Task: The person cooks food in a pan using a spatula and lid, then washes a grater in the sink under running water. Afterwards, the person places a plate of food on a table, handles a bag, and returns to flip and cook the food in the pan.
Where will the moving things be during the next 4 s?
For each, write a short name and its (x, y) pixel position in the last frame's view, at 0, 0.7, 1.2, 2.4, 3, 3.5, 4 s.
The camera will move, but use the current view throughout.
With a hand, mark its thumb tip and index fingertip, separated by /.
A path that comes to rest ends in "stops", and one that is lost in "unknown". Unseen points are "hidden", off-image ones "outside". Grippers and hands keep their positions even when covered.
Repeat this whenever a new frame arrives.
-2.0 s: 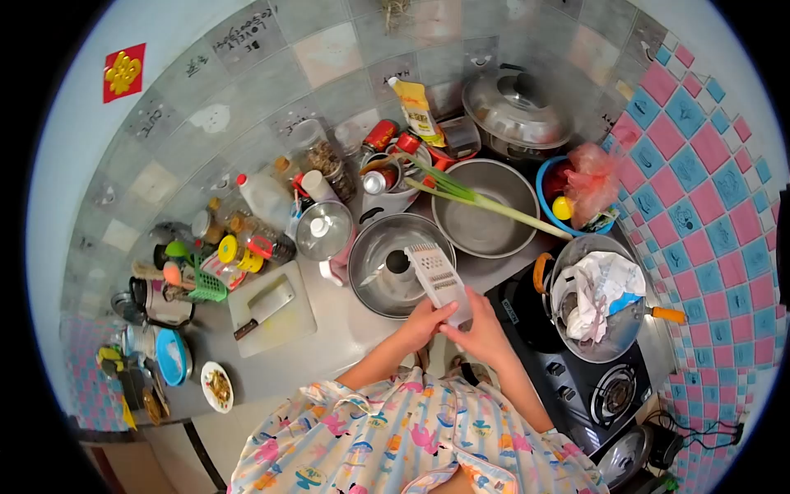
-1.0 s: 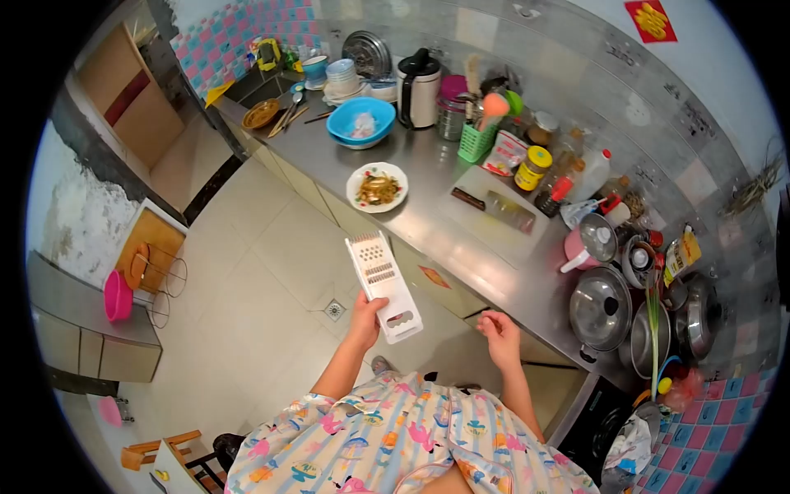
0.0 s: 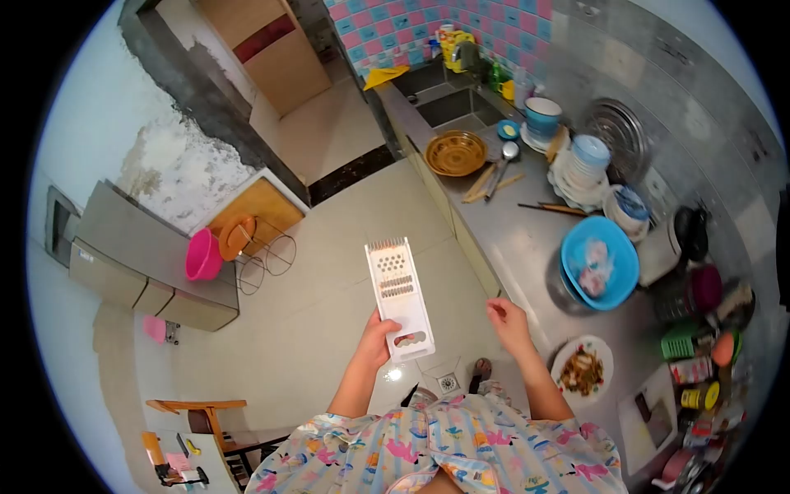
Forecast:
white plastic grater: (400, 298) (345, 136) (420, 93) (443, 82) (446, 84) (447, 81) (439, 86)
green dishcloth: (468, 56) (468, 56) (468, 56) (468, 56) (468, 56) (466, 47) (465, 97)
left hand: (397, 327)/(402, 301) (334, 150)/(337, 140) (384, 88)/(391, 87) (479, 75)/(482, 81) (450, 79)/(458, 83) (447, 76)/(460, 81) (455, 78)/(452, 87)
right hand: (492, 309)/(491, 305) (356, 138)/(355, 139) (425, 96)/(423, 95) (440, 85)/(442, 85) (455, 73)/(463, 79) (458, 35)/(460, 40) (463, 82)/(466, 86)

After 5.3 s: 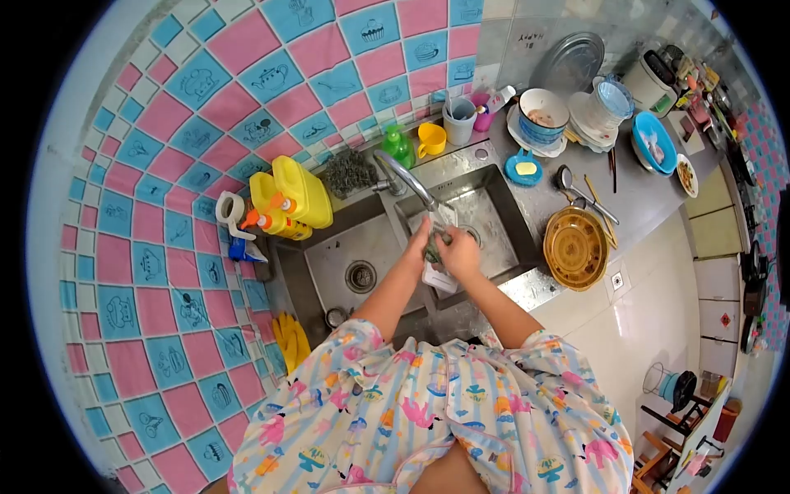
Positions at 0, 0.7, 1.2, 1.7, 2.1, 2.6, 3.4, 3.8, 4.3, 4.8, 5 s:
white plastic grater: (441, 257) (452, 264) (442, 271) (439, 271) (438, 274) (447, 277) (442, 263) (450, 256) (442, 242) stops
green dishcloth: (436, 246) (458, 213) (451, 220) (445, 234) (441, 235) (456, 231) (455, 228) (476, 217) (468, 227) (469, 222) (468, 221)
left hand: (424, 217)/(445, 228) (443, 230)/(463, 242) (441, 247)/(460, 254) (433, 254)/(452, 257) (434, 255)/(452, 260) (444, 265)/(464, 262) (436, 255)/(460, 251) (444, 232)/(462, 241) (389, 197)/(376, 191) (380, 185)/(366, 171) (380, 183)/(366, 173)
right hand: (440, 235)/(451, 234) (458, 205)/(464, 205) (459, 224)/(455, 214) (441, 243)/(445, 232) (445, 243)/(444, 235) (451, 236)/(451, 229) (451, 231)/(452, 228) (477, 210)/(483, 210) (457, 228)/(466, 226) (456, 224)/(476, 223) (457, 224)/(471, 220)

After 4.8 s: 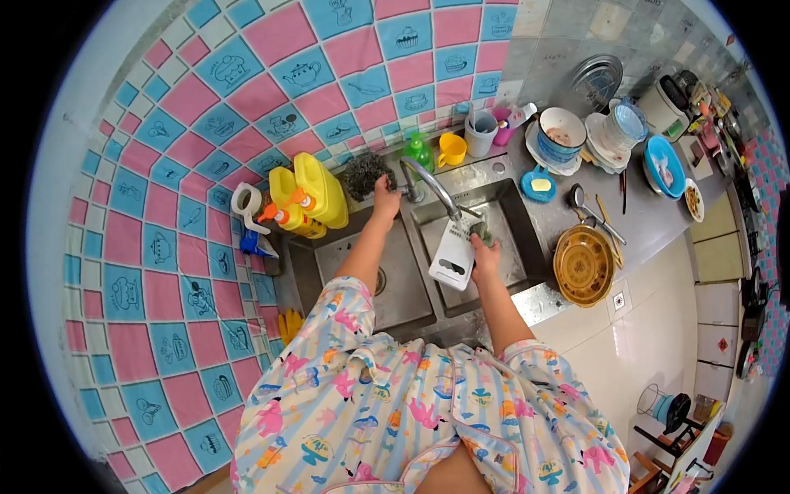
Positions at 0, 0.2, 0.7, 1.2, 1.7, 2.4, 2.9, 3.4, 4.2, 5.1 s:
white plastic grater: (457, 248) (457, 252) (467, 263) (463, 268) (449, 278) (449, 276) (450, 277) (448, 276) (457, 275) (458, 274)
left hand: (399, 190)/(386, 175) (400, 189)/(386, 178) (466, 235)/(464, 225) (463, 243)/(463, 229) (458, 247)/(462, 232) (456, 248)/(460, 232) (459, 249)/(462, 235) (455, 249)/(460, 237) (464, 248)/(468, 238) (463, 247)/(465, 235)
right hand: (471, 235)/(489, 235) (472, 235)/(485, 232) (486, 227)/(489, 225) (493, 216)/(493, 215) (472, 231)/(468, 224) (480, 221)/(472, 222) (475, 221)/(469, 222) (467, 229)/(463, 230) (477, 220)/(477, 219) (465, 222)/(468, 218)

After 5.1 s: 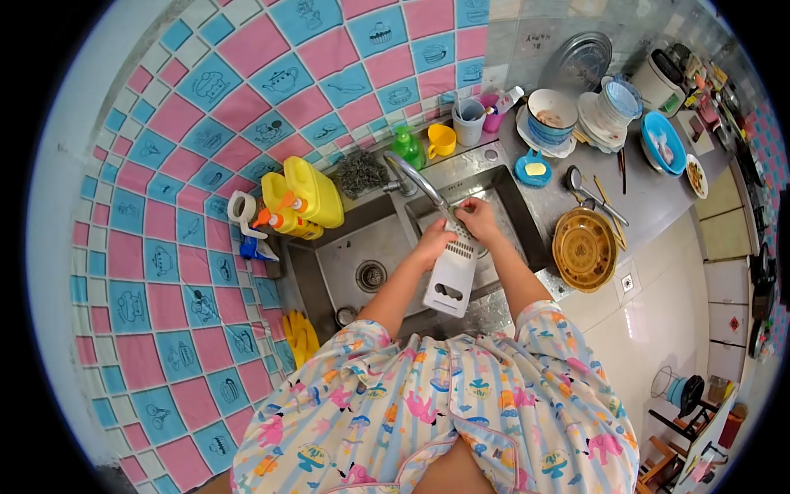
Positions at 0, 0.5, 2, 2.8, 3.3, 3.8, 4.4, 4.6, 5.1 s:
white plastic grater: (453, 266) (452, 254) (458, 238) (444, 251) (449, 257) (458, 250) (462, 227) (458, 228) (455, 234)
green dishcloth: (465, 219) (502, 217) (485, 223) (452, 213) (452, 218) (468, 221) hidden hidden hidden
left hand: (456, 237)/(458, 225) (449, 223)/(452, 212) (446, 212)/(447, 207) (435, 213)/(455, 214) (443, 210)/(458, 212) (458, 207)/(476, 223) (449, 200)/(459, 206) (449, 199)/(457, 206) (446, 206)/(452, 214)
right hand: (457, 212)/(461, 208) (515, 200)/(512, 205) (485, 217)/(486, 211) (451, 223)/(449, 213) (456, 208)/(461, 211) (479, 195)/(477, 204) (471, 217)/(467, 222) (471, 217)/(471, 222) (461, 225)/(460, 225)

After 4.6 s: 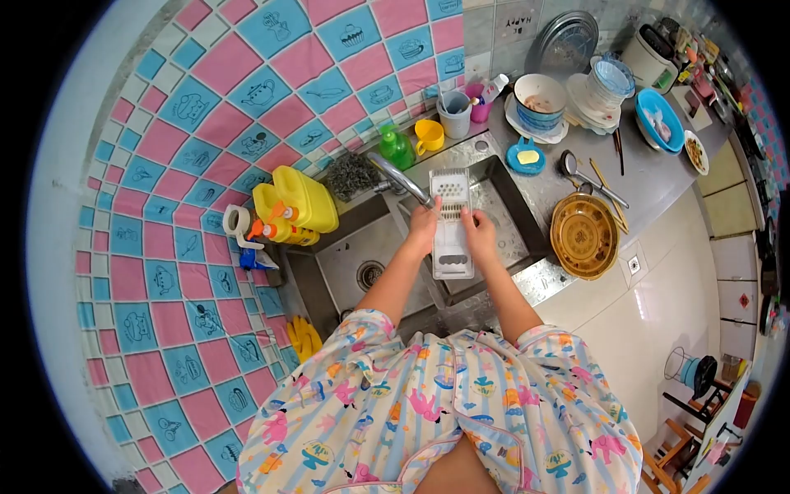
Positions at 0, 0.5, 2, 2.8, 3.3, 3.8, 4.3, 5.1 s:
white plastic grater: (451, 224) (448, 230) (441, 206) (452, 214) (454, 227) stops
green dishcloth: hidden hidden (447, 211) (451, 213) (460, 209) (475, 214) (477, 226) hidden
left hand: (438, 195)/(448, 202) (437, 202)/(445, 210) (436, 194)/(442, 201) (437, 197)/(451, 206) (442, 204)/(446, 212) (437, 203)/(441, 209) (453, 222)/(448, 215) (379, 184)/(360, 168)
right hand: (462, 212)/(463, 216) (453, 221)/(452, 221) (444, 227)/(440, 211) (450, 230)/(448, 217) (469, 223)/(463, 212) (487, 207)/(478, 196) (459, 215)/(450, 216) (461, 215)/(460, 216)

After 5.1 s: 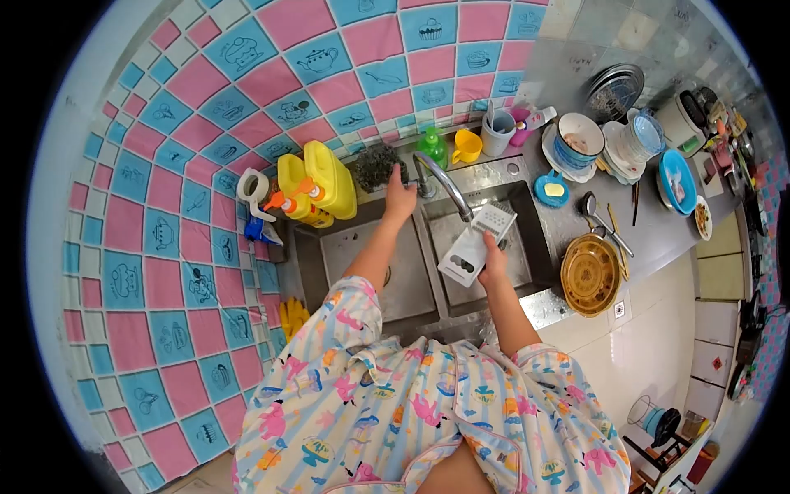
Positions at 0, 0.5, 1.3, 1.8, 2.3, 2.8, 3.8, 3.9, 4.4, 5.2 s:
white plastic grater: (476, 245) (476, 243) (464, 260) (463, 271) (464, 278) (470, 285) (422, 279) (418, 278) (422, 280) (540, 294)
green dishcloth: hidden hidden (452, 250) (457, 246) (459, 247) (486, 253) (402, 162) (410, 175) (425, 178) (425, 178)
left hand: (411, 183)/(395, 163) (466, 251)/(469, 236) (454, 279)/(458, 243) (455, 295)/(463, 249) (460, 301)/(465, 254) (456, 310)/(463, 263) (407, 304)/(418, 264) (403, 304)/(414, 263) (407, 302)/(421, 263) (521, 326)/(531, 279)
right hand: (485, 232)/(482, 232) (502, 229)/(480, 228) (455, 262)/(455, 246) (457, 250)/(465, 250) (461, 252)/(467, 249) (506, 242)/(497, 240) (395, 190)/(400, 170) (405, 210)/(401, 188) (471, 175)/(475, 157) (563, 310)/(550, 304)

